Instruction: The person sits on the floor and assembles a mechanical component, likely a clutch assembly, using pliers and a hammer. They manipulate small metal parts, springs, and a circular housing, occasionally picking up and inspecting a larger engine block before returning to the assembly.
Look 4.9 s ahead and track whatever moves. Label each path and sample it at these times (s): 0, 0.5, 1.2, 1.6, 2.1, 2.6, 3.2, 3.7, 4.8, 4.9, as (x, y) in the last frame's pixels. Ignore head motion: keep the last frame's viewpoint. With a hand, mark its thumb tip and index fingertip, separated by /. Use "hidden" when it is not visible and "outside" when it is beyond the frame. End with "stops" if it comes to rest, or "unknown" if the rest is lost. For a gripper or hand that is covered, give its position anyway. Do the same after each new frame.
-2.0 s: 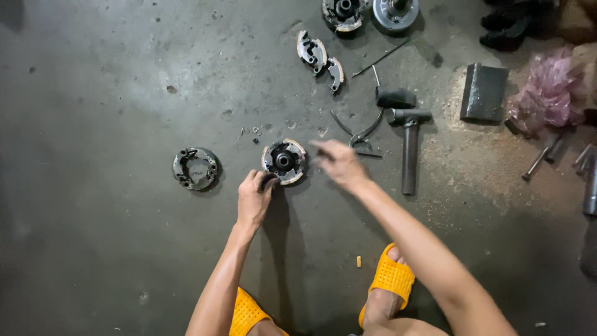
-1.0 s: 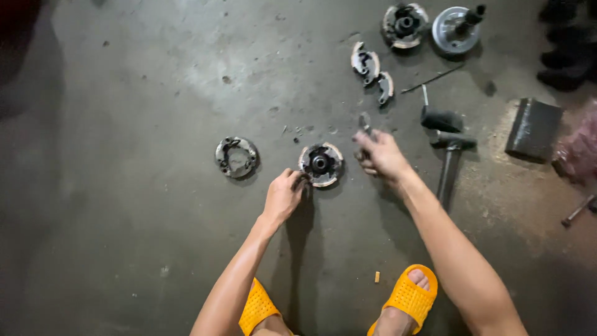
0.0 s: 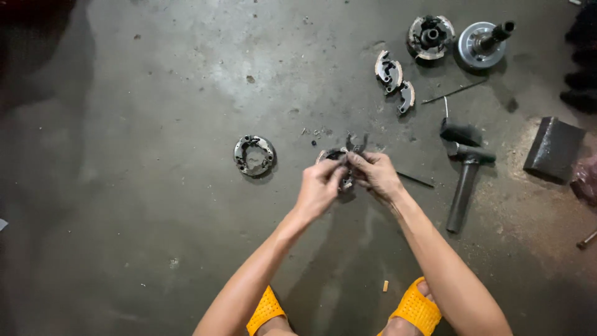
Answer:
metal pliers: (354, 152) (375, 142) (383, 137) (336, 160) (333, 166) (333, 168) (349, 182) (352, 177) (343, 149) (344, 149)
small metal retaining clip: hidden hidden hidden (309, 145) (323, 156) (328, 161) hidden hidden hidden hidden
left hand: (344, 170)/(347, 166) (300, 134)/(299, 130) (299, 143)/(301, 119) (306, 151)/(307, 146) (321, 162)/(319, 157) (327, 162)/(327, 161) (327, 158)/(328, 159) (326, 147)/(321, 147) (325, 149)/(325, 140) (325, 149)/(325, 140)
right hand: (349, 153)/(352, 165) (368, 150)/(365, 151) (367, 146)/(366, 142) (338, 165)/(338, 183) (333, 174)/(335, 194) (336, 174)/(345, 192) (350, 180)/(349, 199) (355, 182)/(351, 203) (342, 140)/(345, 155) (342, 141)/(345, 155)

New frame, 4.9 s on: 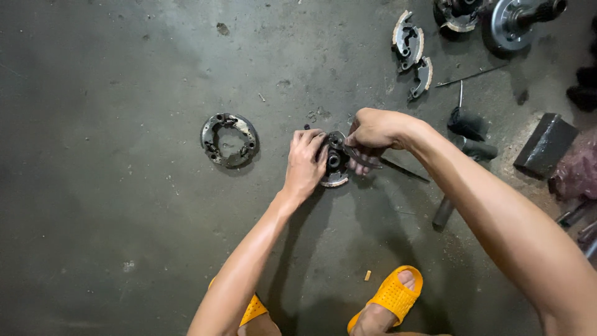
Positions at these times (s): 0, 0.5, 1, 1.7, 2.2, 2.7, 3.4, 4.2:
metal pliers: (351, 152) (349, 150) (349, 149) (342, 108) (419, 125) (348, 145) (341, 158) (368, 157)
small metal retaining clip: (312, 115) (312, 115) (312, 115) (312, 115) (312, 112) (313, 109) (331, 145) hidden
left hand: (327, 147)/(328, 136) (327, 145)/(327, 135) (327, 145)/(328, 136) (337, 182)/(317, 137) (302, 103)/(312, 101) (318, 123)/(320, 107) (337, 154)/(338, 154) (316, 170)/(316, 164)
right hand: (350, 143)/(351, 159) (349, 143)/(350, 159) (351, 142)/(357, 157) (348, 119)/(344, 126) (396, 126)/(390, 128) (351, 157)/(347, 170) (349, 170)/(345, 193) (362, 168)/(357, 182)

